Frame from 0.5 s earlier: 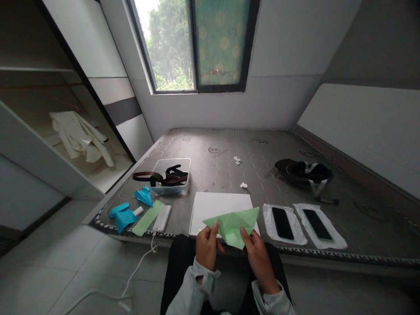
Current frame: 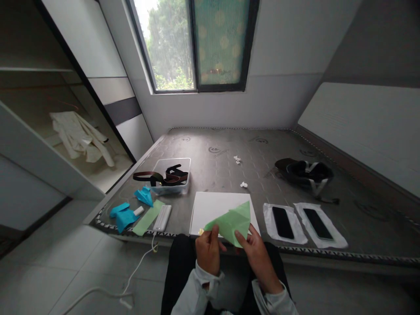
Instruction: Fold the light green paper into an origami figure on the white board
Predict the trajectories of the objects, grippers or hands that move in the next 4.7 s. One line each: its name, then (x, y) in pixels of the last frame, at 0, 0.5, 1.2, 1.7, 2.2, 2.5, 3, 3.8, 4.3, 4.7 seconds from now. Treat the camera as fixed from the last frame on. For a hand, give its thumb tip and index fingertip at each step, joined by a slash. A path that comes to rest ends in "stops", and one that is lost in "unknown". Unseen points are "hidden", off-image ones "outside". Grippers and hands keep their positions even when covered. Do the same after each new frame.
light green origami paper: (232, 224) (229, 222) (239, 222) (229, 236) (224, 231) stops
left hand: (217, 224)/(222, 240) (213, 222)/(216, 238) (216, 221)/(220, 221) (224, 232)/(226, 232) (226, 229)/(229, 228) (227, 230)/(228, 229) (227, 230)/(227, 228) (225, 228)/(227, 232) (225, 228)/(225, 234) (227, 233)/(227, 233)
right hand: (234, 230)/(234, 224) (232, 239)/(231, 221) (246, 226)/(241, 223) (238, 234)/(240, 232) (226, 239)/(227, 223) (225, 240)/(228, 222) (224, 243)/(226, 222) (225, 244)/(226, 224) stops

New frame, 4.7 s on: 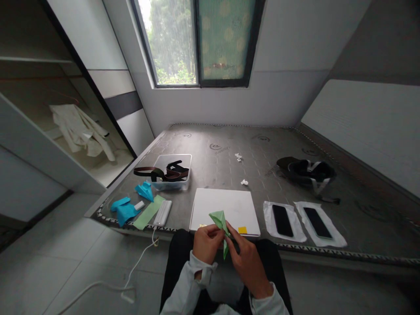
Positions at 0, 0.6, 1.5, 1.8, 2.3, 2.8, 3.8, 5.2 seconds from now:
light green origami paper: (223, 229) (228, 239) (232, 240) (231, 238) (233, 247) (227, 241) (228, 240) (240, 236)
left hand: (227, 229)/(228, 230) (224, 225)/(223, 224) (216, 232)/(224, 227) (215, 230)/(224, 227) (230, 242)/(231, 229) (221, 227)/(222, 230) (222, 226)/(224, 227) (235, 265)/(226, 219)
right hand: (228, 239)/(224, 221) (236, 231)/(229, 223) (250, 250)/(235, 228) (250, 242)/(238, 225) (237, 232)/(233, 236) (239, 234)/(238, 222) (235, 243)/(231, 241) (243, 228)/(240, 227)

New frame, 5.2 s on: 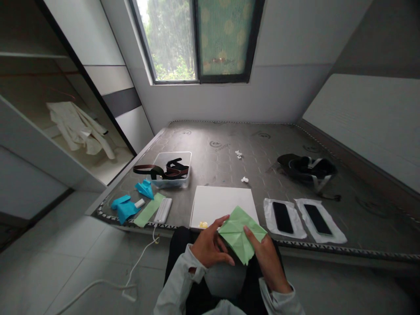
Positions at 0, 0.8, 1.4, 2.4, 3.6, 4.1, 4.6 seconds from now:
light green origami paper: (241, 234) (238, 233) (236, 241) (230, 238) (233, 240) stops
left hand: (236, 263)/(227, 216) (222, 221)/(226, 227) (223, 224)/(224, 238) (222, 225)/(221, 226) (228, 232)/(229, 228) (229, 246)/(231, 233) (233, 238)/(228, 231)
right hand: (244, 226)/(240, 224) (235, 231)/(234, 228) (248, 232)/(237, 227) (245, 238)/(238, 229) (239, 230)/(235, 229) (244, 228)/(237, 226) (234, 235)/(234, 235)

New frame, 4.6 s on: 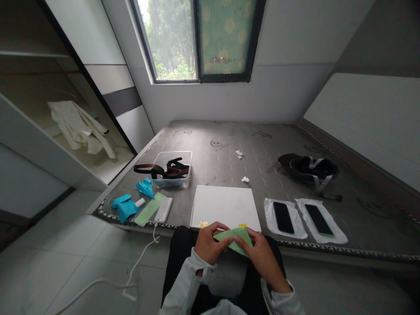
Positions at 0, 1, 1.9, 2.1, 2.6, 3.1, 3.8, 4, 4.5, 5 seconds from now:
light green origami paper: (236, 240) (233, 236) (230, 231) (229, 234) (231, 237) (229, 237) (232, 239) (230, 239) (232, 243) (233, 238)
left hand: (234, 238)/(229, 231) (231, 231)/(231, 228) (229, 231)/(230, 225) (229, 235)/(232, 233) (226, 235)/(232, 227) (218, 238)/(227, 221) (224, 237)/(230, 235) (223, 235)/(228, 232) (228, 244)/(232, 228) (224, 231)/(225, 228)
right hand: (234, 235)/(234, 235) (238, 229)/(239, 220) (226, 244)/(229, 218) (229, 244)/(228, 218) (235, 235)/(227, 221) (237, 239)/(229, 222) (241, 241)/(230, 227) (239, 242)/(230, 228) (236, 252)/(233, 240) (239, 245)/(234, 234)

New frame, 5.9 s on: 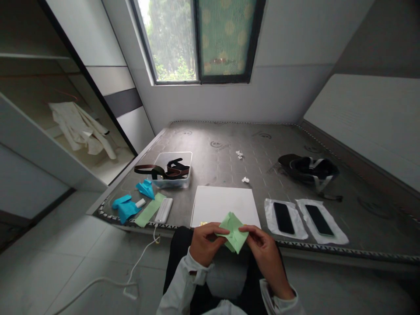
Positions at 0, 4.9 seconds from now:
left hand: (225, 238)/(229, 233) (169, 176)/(173, 179)

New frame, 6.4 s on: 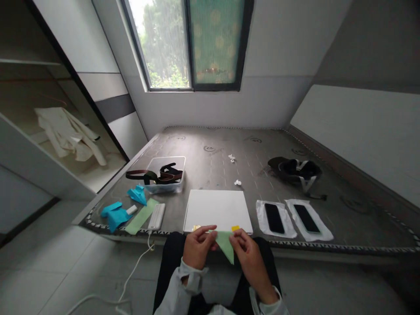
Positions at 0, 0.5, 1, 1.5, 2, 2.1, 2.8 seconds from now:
light green origami paper: (225, 244) (225, 237) (223, 236) (225, 233) (222, 238) (224, 238) (226, 248)
left hand: (219, 232)/(218, 228) (225, 237)/(225, 233) (221, 234)/(222, 233) (223, 235)/(225, 234) (220, 241)/(227, 236) stops
right hand: (230, 235)/(231, 240) (228, 234)/(226, 224) (221, 246)/(222, 224) (222, 243)/(223, 225) (223, 244)/(221, 223) (227, 244)/(221, 224) (231, 246)/(226, 238)

